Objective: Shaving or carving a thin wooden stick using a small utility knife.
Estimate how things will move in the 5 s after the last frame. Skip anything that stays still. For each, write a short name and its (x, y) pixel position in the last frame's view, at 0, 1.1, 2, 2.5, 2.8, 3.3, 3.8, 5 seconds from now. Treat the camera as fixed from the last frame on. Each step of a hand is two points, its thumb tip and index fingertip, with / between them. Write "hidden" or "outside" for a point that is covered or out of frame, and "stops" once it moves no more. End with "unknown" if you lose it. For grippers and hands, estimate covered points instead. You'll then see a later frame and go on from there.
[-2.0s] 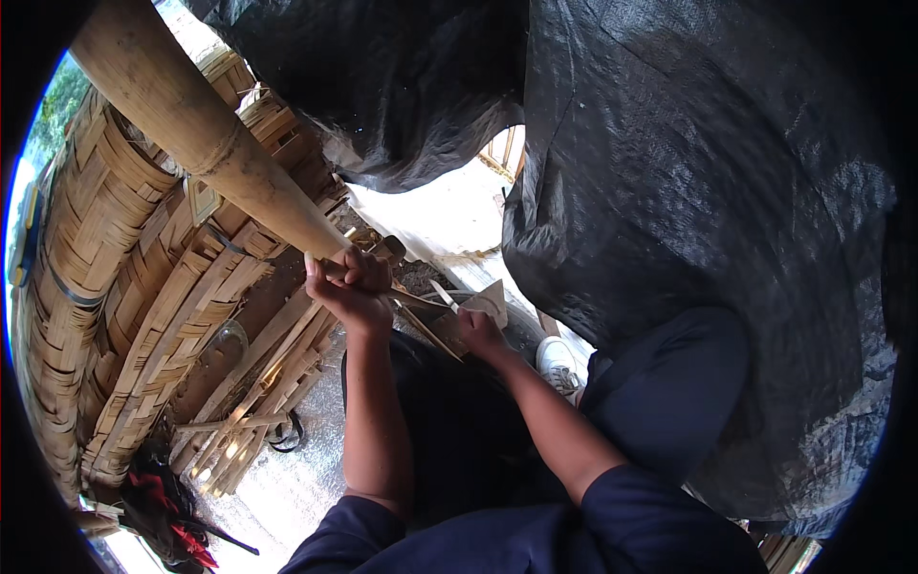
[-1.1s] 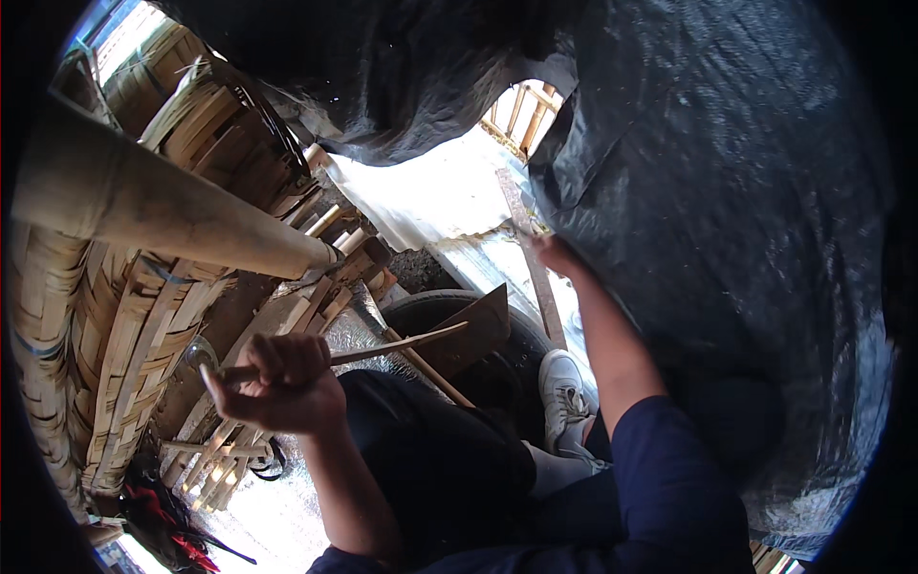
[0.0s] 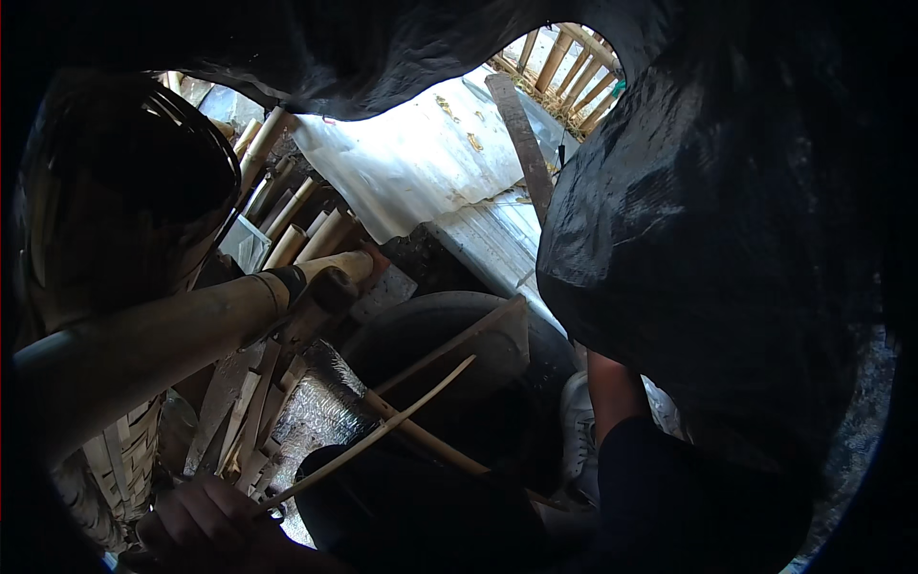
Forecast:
thin bamboo stick: (353, 449) (291, 550) (315, 554) (330, 566) (344, 552) outside outside (449, 554)
small green-handled knife: hidden hidden (598, 226) (720, 161) (713, 127) (720, 133) (665, 275) (535, 335)
long flat wooden slat: (539, 187) (515, 219) (639, 139) (792, 147) (753, 114) (787, 128) (839, 283) (839, 283)
black plastic tarp: (710, 237) (772, 205) hidden hidden hidden hidden hidden hidden
left hand: (149, 567)/(162, 537) (146, 542)/(231, 556) (145, 528)/(233, 535) (149, 555)/(238, 546) (149, 535)/(251, 546) (168, 566)/(322, 561) outside outside
right hand: (576, 289)/(596, 272) (592, 334)/(610, 308) (573, 223)/(617, 220) (694, 160)/(715, 186) (680, 129)/(709, 142) (713, 137)/(729, 153) (693, 315)/(677, 332) (530, 343)/(537, 343)

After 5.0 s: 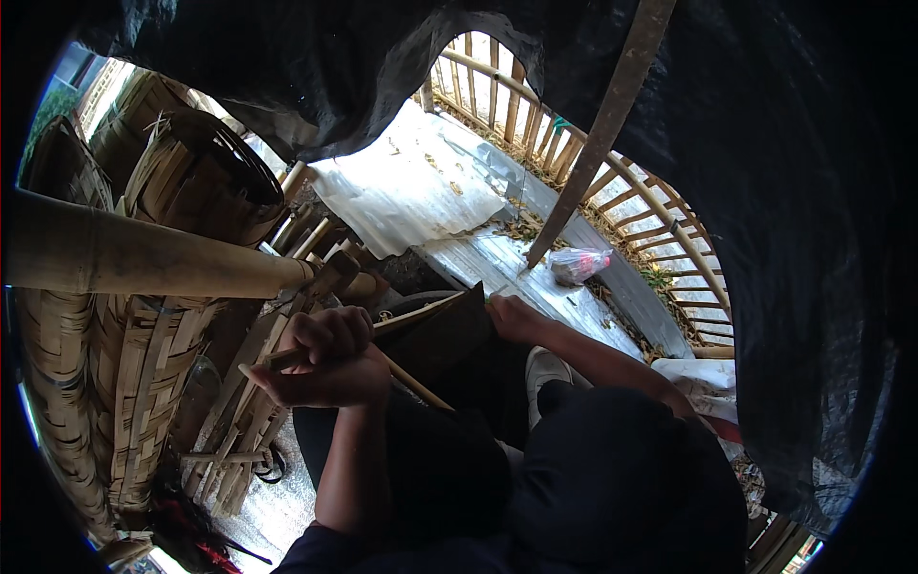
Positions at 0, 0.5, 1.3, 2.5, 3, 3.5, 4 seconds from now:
small green-handled knife: (486, 298) (456, 303) (497, 293) (463, 291) stops
left hand: (236, 373)/(318, 358) (235, 356)/(318, 357) (235, 344)/(319, 344) (232, 338)/(315, 348) (240, 356)/(323, 356) (223, 339)/(303, 350) (236, 343)/(318, 351)
right hand: (482, 303)/(490, 307) (462, 316)/(470, 318) (487, 303)/(495, 309) (467, 298)/(474, 303) (466, 307)/(472, 314) stops

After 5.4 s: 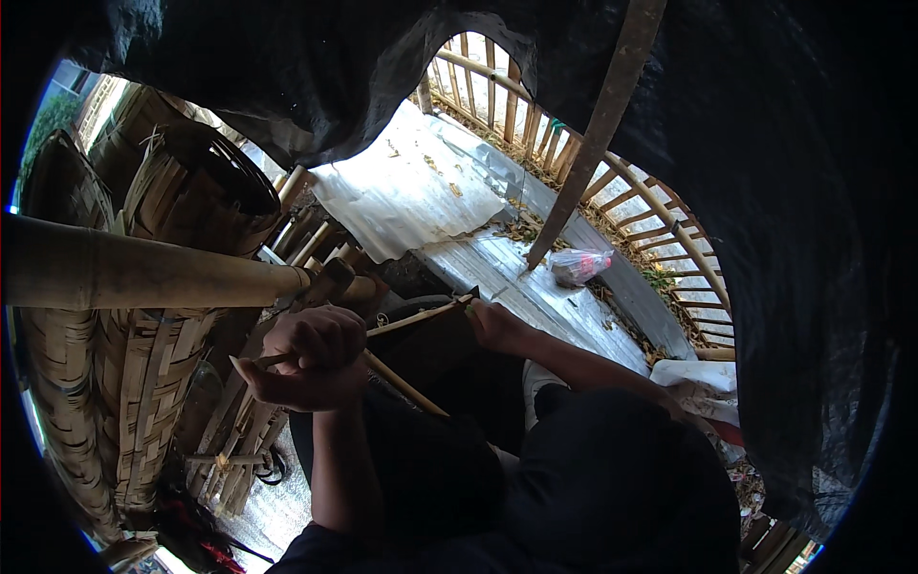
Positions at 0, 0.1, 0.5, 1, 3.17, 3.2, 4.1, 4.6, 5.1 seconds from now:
thin bamboo stick: (374, 331) (375, 332) (378, 333) (364, 333) (377, 328) (373, 329) (363, 341) (355, 373) (382, 390)
small green-handled knife: (465, 304) (462, 307) (467, 312) (462, 319) hidden hidden (474, 220) (441, 223) (468, 288)
left hand: (228, 363)/(307, 368) (230, 358)/(308, 364) (229, 366)/(310, 371) (217, 361)/(295, 371) (227, 370)/(306, 367) (228, 370)/(308, 367) (239, 330)/(306, 346) (256, 344)/(313, 348) (307, 361)/(348, 375)
right hand: (466, 315)/(474, 314) (462, 313)/(471, 313) (467, 314)/(475, 317) (464, 325)/(474, 327) (481, 306)/(488, 312) (482, 304)/(489, 310) (501, 230)/(520, 254) (503, 301)/(541, 333) (473, 315)/(471, 329)

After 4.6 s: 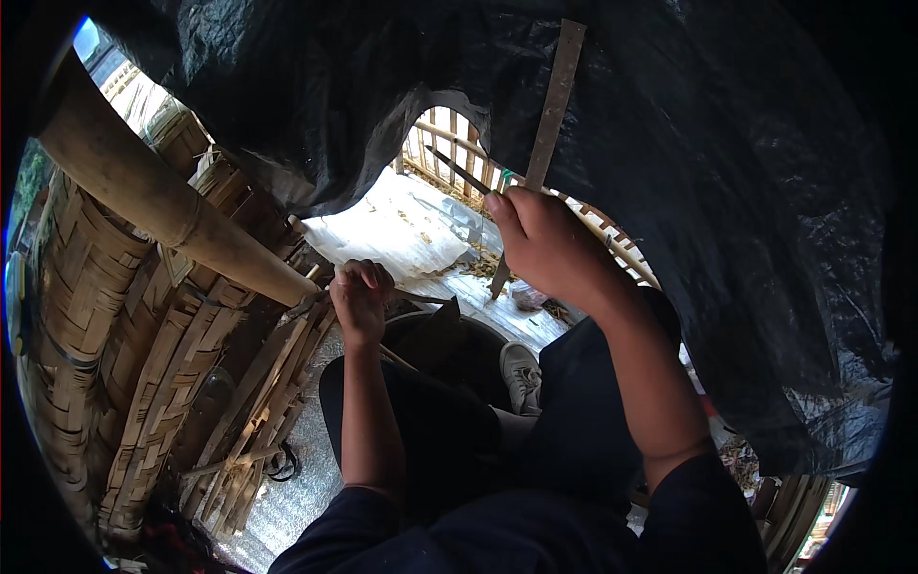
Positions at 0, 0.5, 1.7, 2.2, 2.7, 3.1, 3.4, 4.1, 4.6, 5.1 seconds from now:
thin bamboo stick: (403, 296) (424, 299) (411, 300) (401, 306) (412, 302) stops
small green-handled knife: (470, 179) (462, 264) (421, 299) (400, 321) (450, 284) (407, 310) (447, 305) (434, 281) (432, 283) (455, 261)
left hand: (339, 274)/(373, 284) (382, 273)/(399, 297) (362, 276)/(375, 312) (335, 277)/(355, 306) (350, 269)/(369, 300) (344, 267)/(371, 294) (356, 261)/(378, 290) (348, 269)/(367, 301) (367, 273)/(380, 306) (353, 271)/(368, 302)
right hand: (495, 201)/(511, 230) (468, 279)/(465, 297) (433, 305)/(433, 329) (416, 332)/(420, 344) (460, 295)/(455, 315) (418, 324)/(418, 339) (453, 321)/(454, 327) (425, 298)/(423, 306) (419, 306)/(421, 309) (432, 289)/(437, 297)

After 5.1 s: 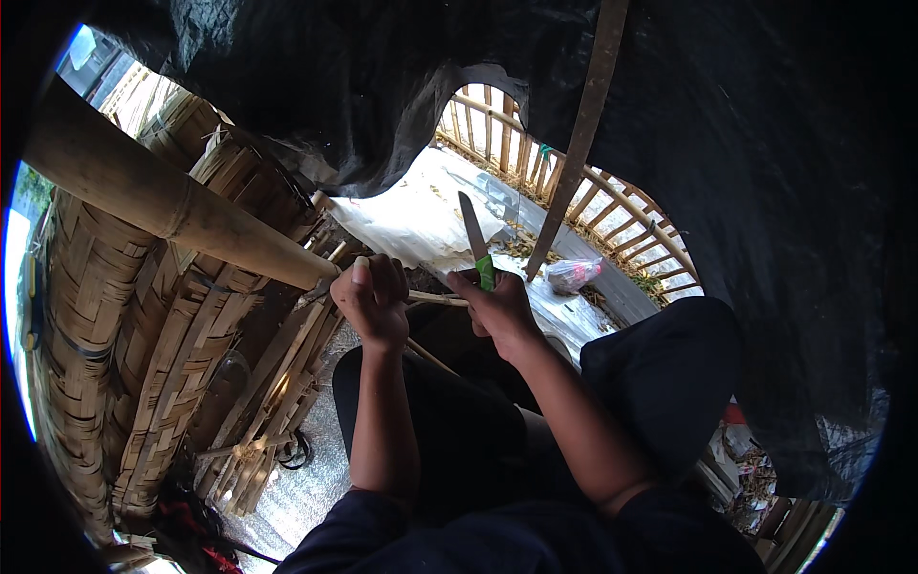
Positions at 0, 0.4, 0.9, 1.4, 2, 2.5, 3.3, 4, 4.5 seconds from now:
thin bamboo stick: (417, 296) (415, 296) (409, 294) (395, 294) (398, 291) (402, 288) (406, 289) (395, 290) (405, 286)
small green-handled knife: (479, 248) (512, 233) (487, 250) (428, 297) (444, 300) (437, 303) (441, 297) (418, 299) (476, 318)
left hand: (353, 264)/(374, 298) (350, 264)/(373, 298) (343, 258)/(370, 289) (310, 259)/(344, 293) (313, 262)/(347, 289) (323, 266)/(357, 286) (316, 263)/(355, 288) (297, 264)/(340, 288) (310, 255)/(348, 285)
right hand: (451, 281)/(458, 289) (500, 250)/(501, 263) (497, 258)/(480, 285) (443, 314)/(448, 322) (449, 307)/(456, 314) (444, 313)/(448, 322) (452, 311)/(452, 321) (438, 316)/(436, 326) (471, 314)/(471, 324)

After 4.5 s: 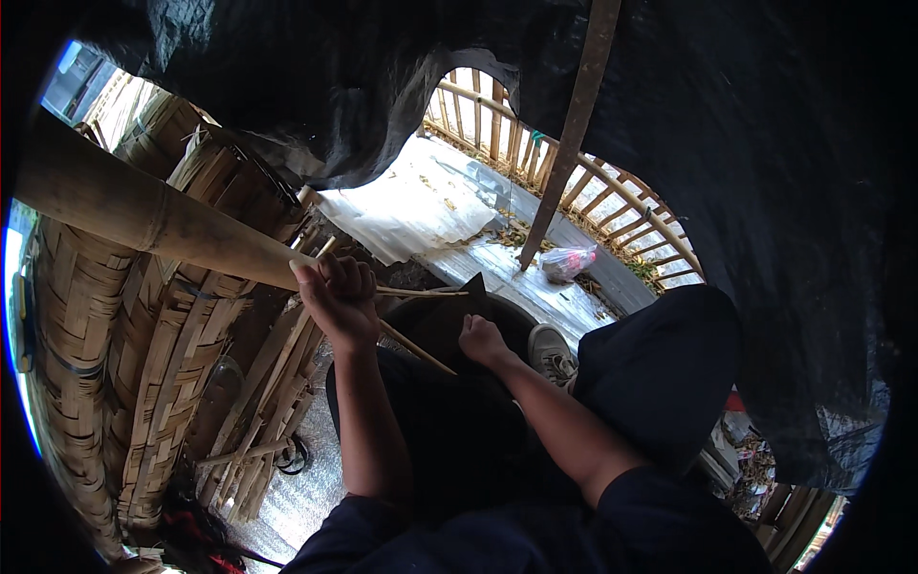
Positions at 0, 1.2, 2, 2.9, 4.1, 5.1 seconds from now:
thin bamboo stick: (390, 291) (383, 295) (373, 296) (388, 310) (394, 292) (374, 300)
small green-handled knife: (468, 314) (469, 319) (442, 334) (461, 273) (480, 263) (379, 308)
left hand: (289, 265)/(332, 292) (283, 264)/(326, 292) (280, 267)/(323, 281) (307, 274)/(346, 289) (314, 281)/(350, 287) (280, 304)/(309, 318)
right hand: (462, 310)/(463, 320) (472, 316)/(475, 329) (454, 327)/(473, 348) (470, 280)/(465, 303) (489, 267)/(482, 289) (388, 303)/(396, 324)

